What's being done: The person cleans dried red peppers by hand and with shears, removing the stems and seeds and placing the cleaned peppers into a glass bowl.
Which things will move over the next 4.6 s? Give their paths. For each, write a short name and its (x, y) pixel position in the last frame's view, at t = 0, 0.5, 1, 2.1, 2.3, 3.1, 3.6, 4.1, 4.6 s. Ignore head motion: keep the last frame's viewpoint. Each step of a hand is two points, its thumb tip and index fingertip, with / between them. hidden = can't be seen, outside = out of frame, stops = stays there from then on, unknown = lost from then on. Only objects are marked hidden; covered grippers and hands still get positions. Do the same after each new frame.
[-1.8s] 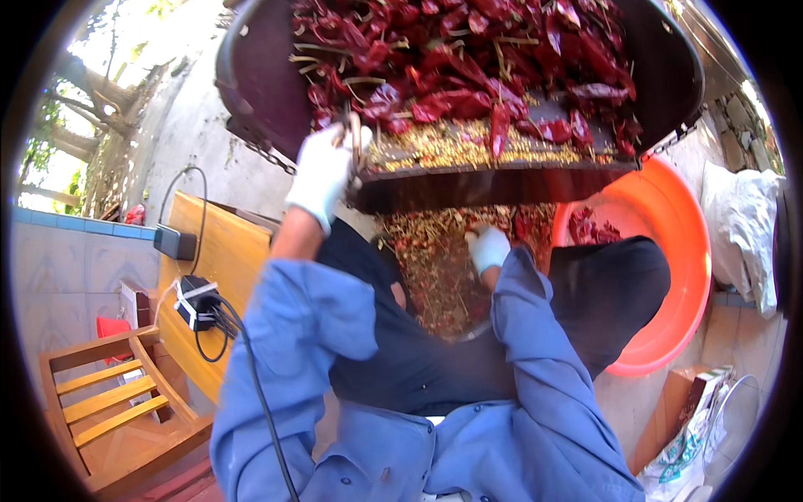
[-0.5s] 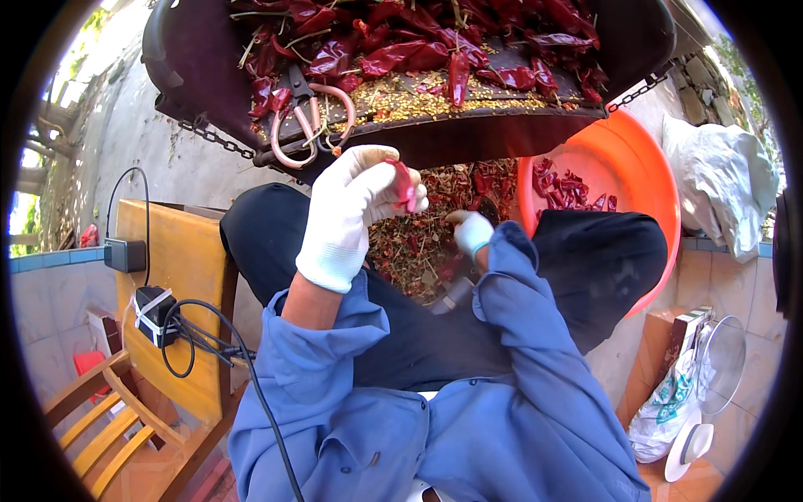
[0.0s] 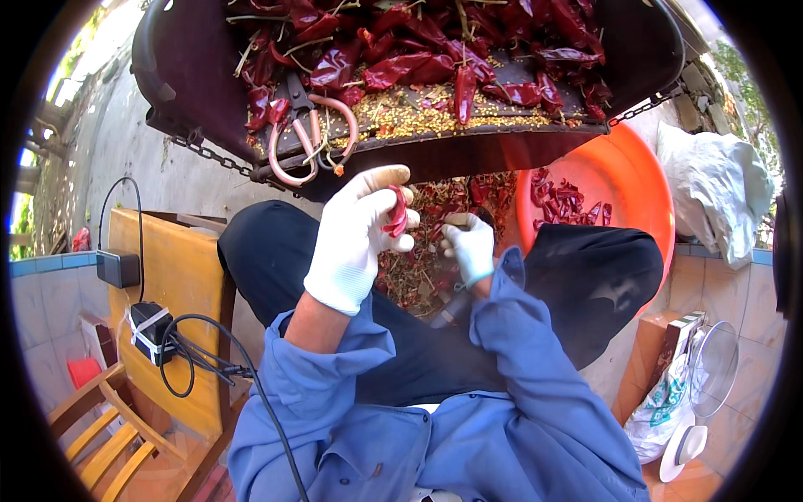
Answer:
handful of dried red peppers: (397, 211) (446, 226) (447, 242) (394, 236) (388, 244) (386, 233) (436, 240) (429, 257) (418, 266)
left hand: (389, 189)/(401, 174) (452, 242)/(448, 221) (440, 251)/(441, 237) (361, 201)/(411, 196) (373, 203)/(401, 209) (420, 199)/(427, 205) (447, 248)/(456, 218) (430, 260)/(429, 247) (434, 252)/(429, 252)
right hand: (448, 227)/(446, 222) (456, 262)/(456, 251) (456, 247)/(470, 246) (454, 257)/(446, 252) (445, 282)/(442, 270) (455, 222)/(454, 219) (446, 216)/(433, 212) (440, 263)/(447, 240) (471, 221)/(464, 215)

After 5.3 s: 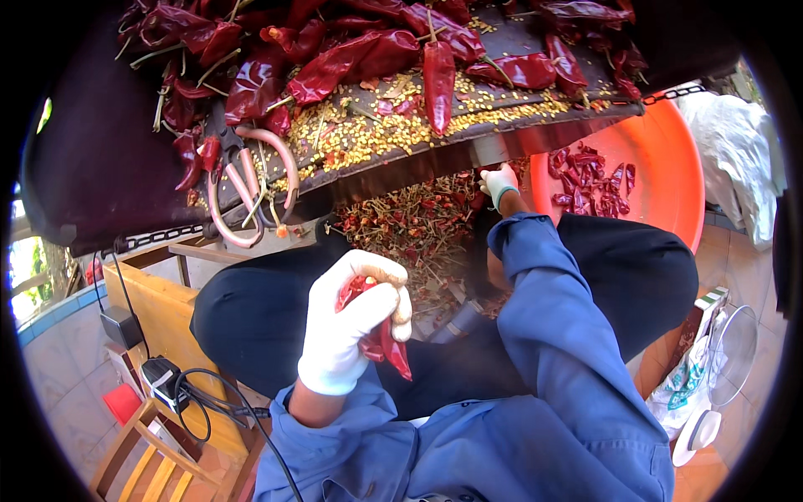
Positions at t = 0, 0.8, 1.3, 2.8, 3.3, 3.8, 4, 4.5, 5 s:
handful of dried red peppers: (376, 326) (383, 300) (393, 259) (408, 361) (387, 363) (361, 364) (371, 360) (391, 331) (411, 319)
left hand: (392, 293)/(398, 277) (393, 252)/(400, 241) (429, 261)/(414, 221) (452, 337)/(449, 323) (471, 344)/(463, 334) (349, 303)/(350, 304) (372, 296)/(377, 266) (400, 264)/(404, 255) (429, 281)/(420, 242)
right hand: (483, 172)/(497, 163) (464, 184)/(469, 177) (464, 245)/(457, 227) (460, 332)/(444, 320) (528, 247)/(503, 239) (491, 209)/(479, 194) (490, 208)/(479, 193) (485, 208)/(490, 205) (453, 272)/(451, 258)

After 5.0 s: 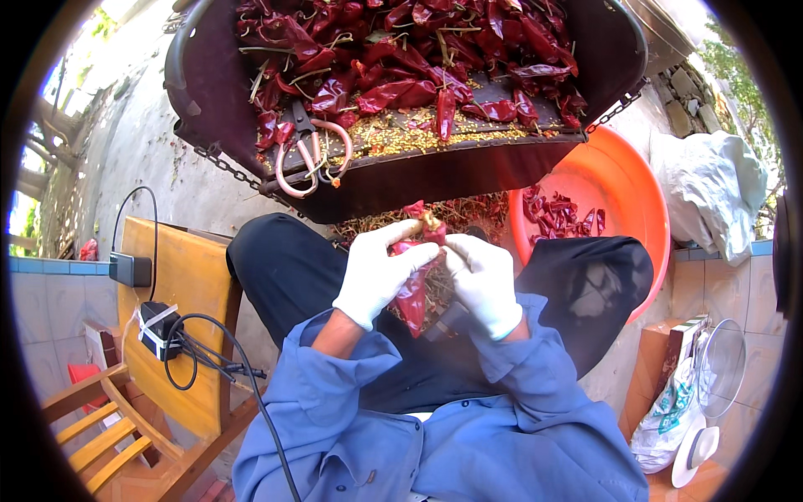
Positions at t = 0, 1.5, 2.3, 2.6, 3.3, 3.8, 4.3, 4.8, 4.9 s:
handful of dried red peppers: (410, 286) (410, 261) hidden hidden hidden hidden hidden hidden hidden
torn red pepper top with core: (429, 223) (527, 222) (578, 204) (552, 211) (443, 208) (461, 233) (472, 232) (461, 246) (457, 244)
left hand: (428, 250)/(422, 227) (417, 204)/(420, 206) (578, 215)/(573, 181) (546, 213)/(549, 199) (442, 216)/(444, 203) (451, 233)/(454, 214) (448, 249)/(449, 222) (449, 239)/(447, 236) (440, 229)/(446, 234)
right hand: (445, 251)/(444, 241) (560, 210)/(542, 236) (604, 202)/(583, 220) (563, 208)/(551, 226) (609, 224)/(602, 221) (472, 241)/(463, 218) (476, 245)/(476, 224) (462, 258)/(464, 242) (463, 257)/(461, 246)

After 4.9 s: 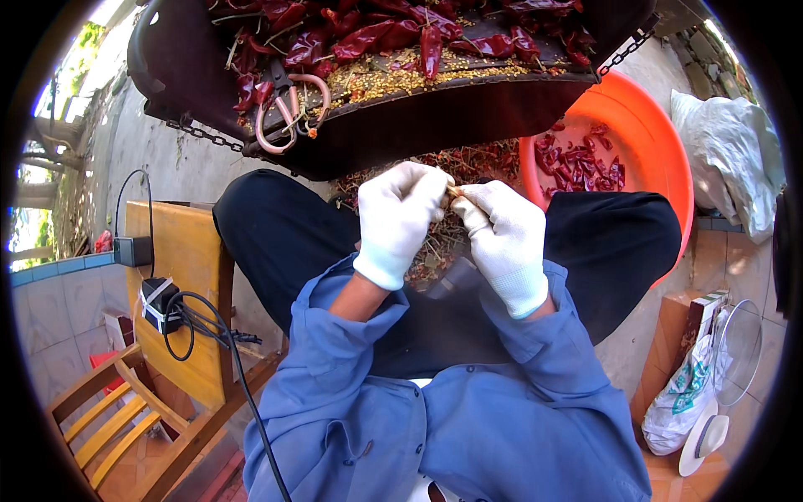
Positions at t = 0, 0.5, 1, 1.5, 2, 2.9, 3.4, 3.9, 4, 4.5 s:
left hand: (433, 176)/(441, 182) (451, 214)/(454, 207) (449, 209)/(451, 205) (455, 203)/(456, 199) (471, 237)/(469, 234) (466, 255)/(468, 247) (464, 253)/(461, 253) (458, 252)/(455, 252) (459, 253)/(456, 253) (465, 247)/(467, 241)
right hand: (460, 207)/(457, 194) (677, 146)/(663, 119) (683, 138)/(669, 104) (697, 152)/(687, 119) (697, 150)/(687, 118) (691, 142)/(684, 117) (686, 137)/(679, 116) (679, 143)/(666, 108) stops

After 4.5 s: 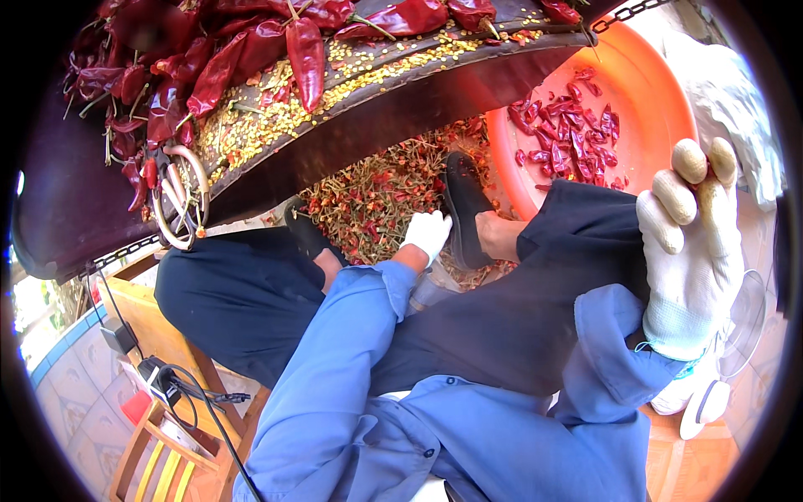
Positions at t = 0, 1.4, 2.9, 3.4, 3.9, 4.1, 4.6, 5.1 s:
dark red dried pepper: hidden (364, 232) (672, 237) hidden hidden hidden hidden hidden
slender dried red pepper: (305, 61) (305, 61) (305, 61) (305, 61) (317, 29) (264, 40) (225, 118) (275, 139)
left hand: (441, 229)/(443, 221) (353, 239)/(348, 192) (270, 233)/(268, 204) (208, 136)/(203, 115) (224, 98)/(233, 81) (238, 92)/(246, 70) (256, 124)/(247, 106) (286, 146)/(275, 130)
right hand: (719, 192)/(712, 140) (424, 256)/(396, 236) (709, 220)/(697, 209) (506, 107)/(502, 81) (329, 52)/(360, 41) (288, 71)/(312, 59) (252, 131)/(236, 83) (282, 91)/(283, 99)

